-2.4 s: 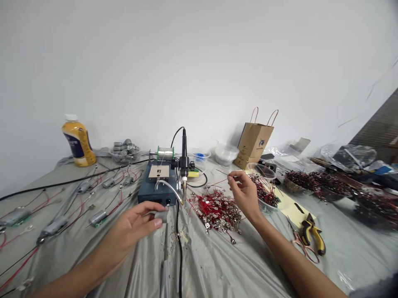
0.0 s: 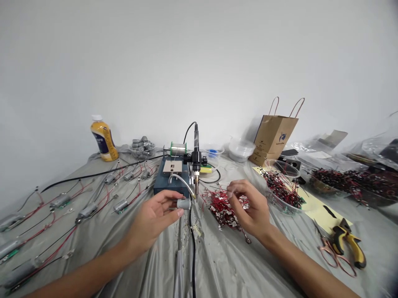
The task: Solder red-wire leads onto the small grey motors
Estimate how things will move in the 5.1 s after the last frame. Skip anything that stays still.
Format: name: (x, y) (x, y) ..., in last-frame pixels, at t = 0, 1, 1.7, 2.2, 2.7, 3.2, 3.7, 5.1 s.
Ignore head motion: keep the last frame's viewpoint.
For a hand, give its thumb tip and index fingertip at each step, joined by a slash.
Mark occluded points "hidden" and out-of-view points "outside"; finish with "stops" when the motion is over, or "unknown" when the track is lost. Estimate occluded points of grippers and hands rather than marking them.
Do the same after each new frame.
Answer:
small grey cylindrical motor: (183, 204) (188, 205) (189, 204) (188, 204) (188, 205) (187, 206) (187, 206) (188, 223)
black and red wire lead: (224, 195) (212, 205) (212, 207) (212, 208) (211, 208) (211, 209) (211, 209) (216, 223)
left hand: (184, 208)/(181, 197) (189, 208)/(185, 197) (188, 209)/(185, 196) (188, 209)/(184, 197) (188, 210)/(185, 198) (188, 209)/(185, 198) (188, 210)/(185, 199) (187, 229)/(185, 216)
right hand: (230, 195)/(228, 193) (222, 208)/(218, 206) (222, 206)/(217, 205) (221, 207)/(217, 206) (221, 209)/(217, 207) (221, 209)/(216, 206) (220, 209)/(216, 207) (233, 212)/(223, 208)

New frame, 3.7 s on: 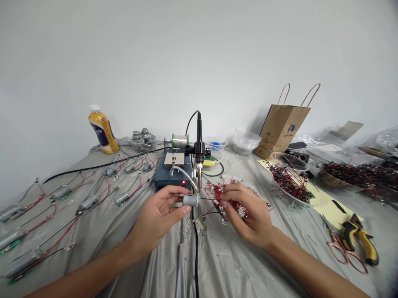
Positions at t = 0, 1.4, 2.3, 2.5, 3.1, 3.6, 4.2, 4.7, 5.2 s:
small grey cylindrical motor: (190, 200) (192, 219) (186, 231) (189, 234) (188, 211) (191, 200) stops
black and red wire lead: (216, 204) (221, 219) (225, 258) (228, 252) (211, 236) (210, 225) (211, 224) stops
red wire lead: hidden hidden (214, 184) (214, 185) (217, 191) (214, 197) stops
left hand: (191, 205)/(188, 193) (190, 224)/(188, 211) (185, 234)/(190, 222) (189, 245)/(191, 224) (191, 210)/(190, 202) (192, 204)/(189, 193) stops
right hand: (225, 204)/(221, 202) (241, 208)/(229, 203) (223, 190)/(214, 184) (223, 192)/(215, 187) (229, 199)/(220, 194) (225, 200)/(218, 196) stops

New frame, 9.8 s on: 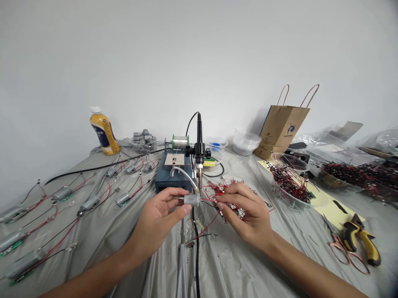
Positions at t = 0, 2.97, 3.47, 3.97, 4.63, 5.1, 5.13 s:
small grey cylindrical motor: (192, 200) (108, 277) (94, 268) (80, 259) stops
black and red wire lead: (212, 221) (136, 224) (123, 226) (108, 229) stops
red wire lead: (211, 199) (141, 250) (125, 247) (109, 245) stops
small grey cylindrical motor: hidden hidden hidden hidden (143, 137) (147, 151) (148, 152)
left hand: (191, 203)/(188, 194) outside/(69, 285) unknown

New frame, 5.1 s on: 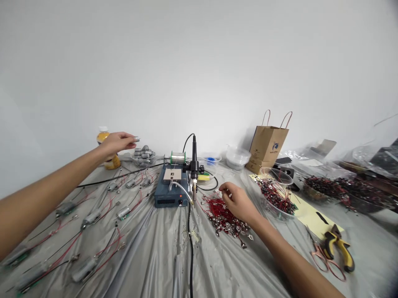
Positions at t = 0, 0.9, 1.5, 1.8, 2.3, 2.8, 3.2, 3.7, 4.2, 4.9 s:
small grey cylindrical motor: (149, 167) (167, 219) (157, 213) (157, 211) (163, 210) (172, 215) (181, 212) (183, 210) (187, 210) (187, 209)
red wire lead: (216, 191) (216, 189) (215, 190) (216, 190) (215, 191) (212, 192) (211, 194) (208, 200) (209, 203) (206, 203)
right hand: (224, 191)/(220, 191) (222, 189)/(221, 192) (221, 190)/(221, 193) (221, 190)/(221, 193) (220, 190)/(220, 192) (219, 193)/(217, 195) (219, 195)/(216, 197) (216, 200)/(213, 203) (216, 205)/(212, 205) (214, 206)/(210, 205)

